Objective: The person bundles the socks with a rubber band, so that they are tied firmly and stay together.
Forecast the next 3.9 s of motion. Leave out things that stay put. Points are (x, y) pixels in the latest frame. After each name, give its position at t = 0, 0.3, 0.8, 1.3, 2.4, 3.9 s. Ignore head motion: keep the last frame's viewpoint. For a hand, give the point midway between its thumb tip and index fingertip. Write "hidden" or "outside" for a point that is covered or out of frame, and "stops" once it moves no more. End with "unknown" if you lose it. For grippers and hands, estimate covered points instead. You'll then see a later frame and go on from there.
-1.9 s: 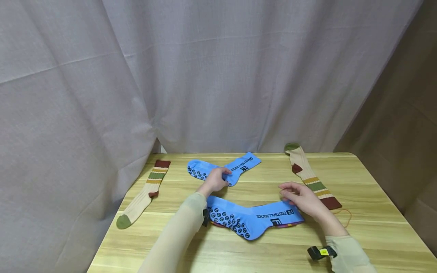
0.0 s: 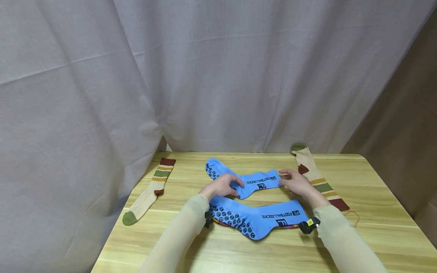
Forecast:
left hand: (248, 189) (249, 190) (248, 190) (248, 190) (245, 184) (218, 161)

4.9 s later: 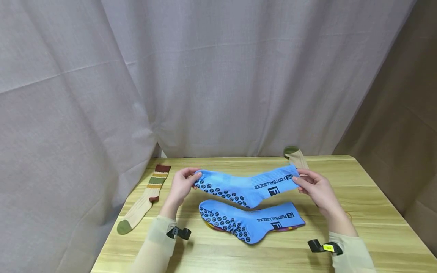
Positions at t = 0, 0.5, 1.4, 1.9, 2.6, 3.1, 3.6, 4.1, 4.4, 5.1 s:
blue football sock with black grips: (247, 190) (249, 214) (249, 221) stops
beige striped sock with green toe: (301, 165) (301, 165) (301, 165) (301, 165) (301, 165) (301, 165) (301, 165) (304, 173) (295, 176) (267, 182)
left hand: (209, 171) (210, 188) (214, 196) (214, 198) (215, 200) (214, 196) (213, 190) (213, 189) (212, 190) (218, 188)
right hand: (300, 175) (300, 194) (297, 206) (297, 210) (301, 210) (305, 192) (312, 176) (310, 180) (304, 181) (277, 184)

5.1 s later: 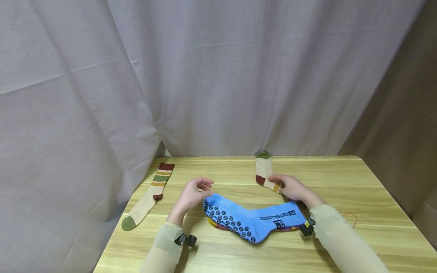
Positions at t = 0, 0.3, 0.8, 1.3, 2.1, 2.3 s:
beige striped sock with green toe: (270, 182) (260, 187) stops
left hand: (221, 187) (229, 186) (239, 175) (242, 167) stops
right hand: (281, 184) (272, 187) (285, 180) (296, 187) stops

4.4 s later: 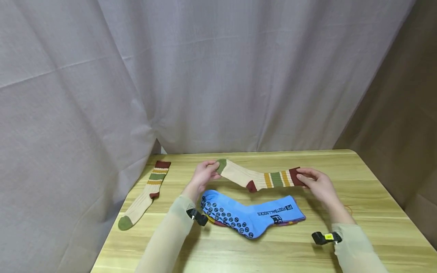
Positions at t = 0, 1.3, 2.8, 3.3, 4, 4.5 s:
beige striped sock with green toe: (259, 180) (255, 204) (253, 213) stops
beige striped sock with green toe: (150, 191) (150, 191) (150, 191) (150, 191) (150, 191) (162, 169)
left hand: (226, 163) (216, 185) (215, 203) (214, 202) (200, 192) (175, 173)
right hand: (303, 171) (301, 193) (298, 204) stops

